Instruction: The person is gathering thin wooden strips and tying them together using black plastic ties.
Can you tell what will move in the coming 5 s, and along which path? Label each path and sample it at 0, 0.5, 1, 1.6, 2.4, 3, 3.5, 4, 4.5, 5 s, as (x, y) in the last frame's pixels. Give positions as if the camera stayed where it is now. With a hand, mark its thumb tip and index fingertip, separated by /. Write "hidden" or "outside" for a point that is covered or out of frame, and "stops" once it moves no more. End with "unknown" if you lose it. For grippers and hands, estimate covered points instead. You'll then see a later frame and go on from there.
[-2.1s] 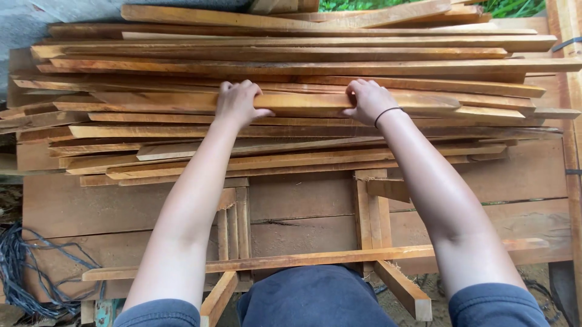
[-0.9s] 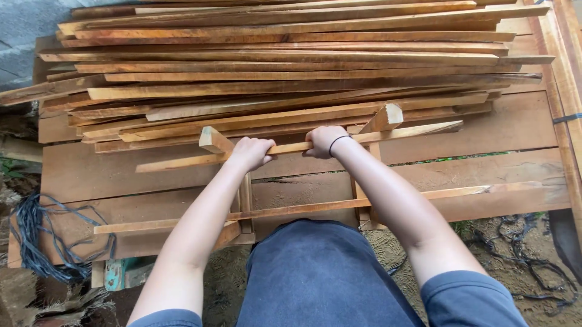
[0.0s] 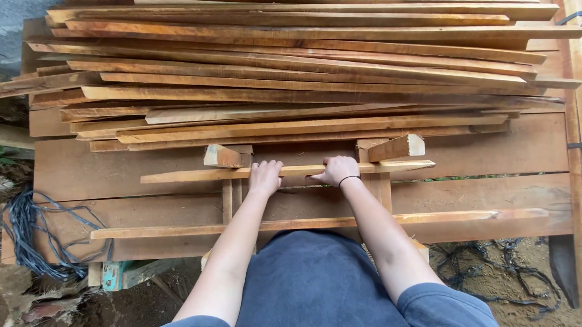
short pale wooden strip with a tapered end: (289, 171) (292, 178) (291, 190) (287, 199) (292, 215) (290, 208) (292, 216) (294, 206) (292, 212) (295, 208)
left hand: (279, 178)/(278, 168) (288, 182)/(282, 168) (286, 195)/(275, 182) (276, 204)/(270, 192) (277, 220)/(269, 205) (279, 210)/(267, 202) (281, 226)/(271, 209) (282, 206)/(269, 199) (279, 220)/(270, 206) (279, 200)/(267, 207)
right hand: (311, 178)/(326, 170) (314, 182)/(325, 170) (310, 195)/(323, 183) (314, 202)/(327, 191) (321, 217)/(328, 206) (320, 207)/(333, 199) (324, 219)/(331, 207) (322, 205)/(334, 197) (326, 213)/(330, 205) (318, 202)/(333, 208)

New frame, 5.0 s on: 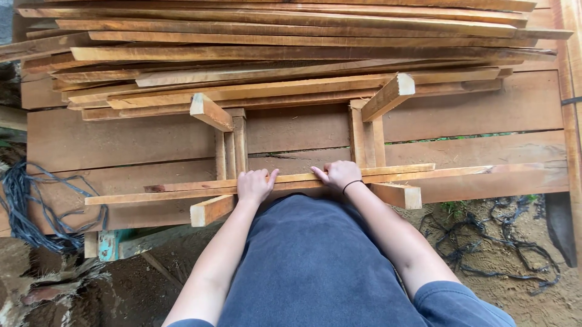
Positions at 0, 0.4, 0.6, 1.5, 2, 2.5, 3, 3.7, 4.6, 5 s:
long reddish-brown wooden strip: outside outside outside (302, 16) (306, 29) (306, 100) (309, 117) (302, 137) (303, 153) (300, 152)
left hand: (276, 172)/(265, 180) (283, 148)/(277, 145) (285, 86)/(276, 79) (259, 24)/(258, 2) (276, 42)/(267, 18) (277, 117)/(277, 99) (279, 127)/(279, 117) (280, 145)/(279, 141) (285, 160)/(277, 152) (289, 157)/(276, 149)
right hand: (314, 170)/(329, 178) (306, 137)/(316, 131) (306, 81)/(319, 60) (335, 21)/outside (335, 35)/(342, 7) (331, 107)/(335, 87) (325, 123)/(331, 114) (327, 139)/(330, 135) (321, 158)/(328, 146) (312, 154)/(324, 144)

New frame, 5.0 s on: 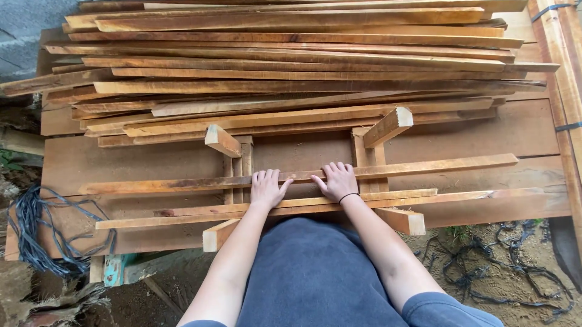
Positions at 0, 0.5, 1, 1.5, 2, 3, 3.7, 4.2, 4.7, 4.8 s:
long reddish-brown wooden strip: (300, 177) (298, 185) (301, 193) stops
long tan wooden strip: (276, 55) (276, 55) (276, 55) (276, 55) (276, 55) (280, 66) (295, 134) (299, 141) (284, 151) (280, 156)
left hand: (290, 182)/(277, 174) (288, 189)/(273, 184) (283, 191)/(275, 186) (288, 205)/(276, 193) (287, 136)/(280, 134) (271, 84)/(268, 66) (289, 143)/(266, 140) (285, 153)/(283, 141) (280, 164)/(280, 150) (280, 167)/(280, 154)
right hand: (312, 180)/(323, 170) (311, 187)/(326, 178) (316, 189)/(325, 185) (315, 207)/(323, 188) (313, 132)/(322, 124) (319, 75)/(335, 61) (340, 141)/(350, 118) (334, 147)/(336, 134) (322, 158)/(325, 148) (322, 160)/(324, 149)

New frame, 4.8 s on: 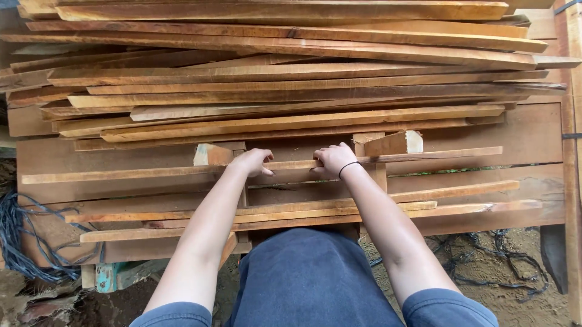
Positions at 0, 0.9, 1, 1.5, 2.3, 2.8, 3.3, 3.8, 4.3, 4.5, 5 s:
long tan wooden strip: (271, 166) (282, 173) (283, 172) (279, 180) (276, 203) (279, 197) (278, 195) (279, 193) (276, 191) (277, 191) (283, 189)
left hand: (271, 177)/(271, 160) (284, 175)/(271, 166) (284, 176)/(271, 167) (282, 188)/(267, 180) (276, 206)/(266, 195) (275, 194)/(263, 187) (273, 201)/(260, 188) (274, 195)/(265, 188) (279, 193)/(267, 185) (275, 187)/(267, 187) (276, 194)/(264, 181)
right hand: (316, 171)/(318, 158) (312, 173)/(323, 162) (313, 175)/(324, 164) (314, 187)/(325, 175) (311, 208)/(320, 192) (310, 195)/(323, 189) (313, 194)/(322, 182) (313, 196)/(324, 186) (313, 194)/(323, 184) (312, 194)/(322, 185) (312, 196)/(323, 180)

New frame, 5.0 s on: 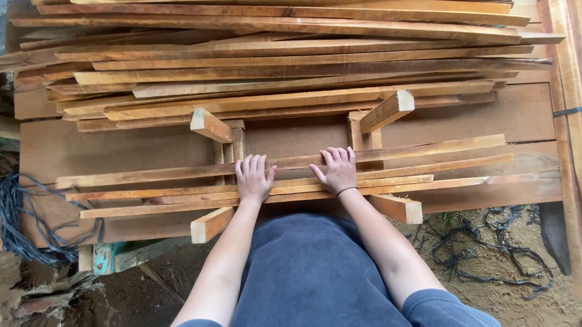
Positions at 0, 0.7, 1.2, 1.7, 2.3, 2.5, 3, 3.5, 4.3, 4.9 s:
long tan wooden strip: (284, 163) (278, 168) (280, 168) (282, 166) (275, 172) (275, 174) (278, 176) (284, 167) stops
left hand: (276, 168)/(265, 157) (276, 166)/(271, 166) (273, 165)/(269, 167) (285, 183)/(271, 162) (291, 198)/(278, 168) (292, 199)/(278, 169) (291, 202)/(278, 169) (287, 146)/(283, 142) (275, 60)/(271, 44) (284, 67)/(270, 42)
right hand: (311, 168)/(322, 153) (312, 163)/(318, 160) (314, 160)/(318, 158) (304, 195)/(308, 157) (308, 196)/(312, 164) (308, 196)/(313, 165) (306, 200)/(309, 166) (307, 151)/(312, 139) (329, 55)/(336, 39) (315, 65)/(323, 40)

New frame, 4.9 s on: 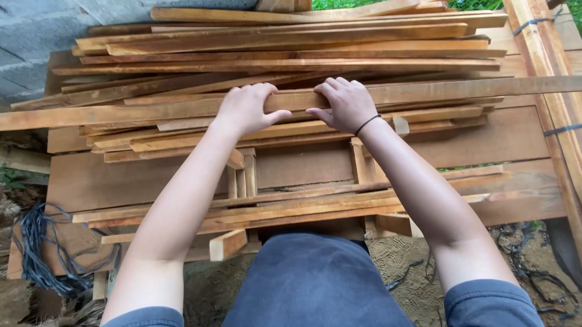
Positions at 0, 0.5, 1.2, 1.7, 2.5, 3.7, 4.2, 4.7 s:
long brown wooden strip with a dark pointed tip: (291, 100) (293, 154) (288, 167) (293, 170) (294, 182) (291, 193) (297, 198) (295, 209)
left hand: (284, 114)/(272, 93) (280, 166)/(273, 151) (279, 178)/(280, 170) (279, 183)/(277, 175) (286, 188)/(277, 178) (282, 199)/(272, 189) (279, 206)/(273, 193) (284, 214)/(275, 203)
right hand: (311, 111)/(318, 90) (316, 161)/(325, 147) (312, 175)/(314, 164) (304, 168)/(314, 169) (308, 186)/(316, 173) (310, 199)/(322, 183) (319, 202)/(326, 189) (315, 209)/(325, 196)

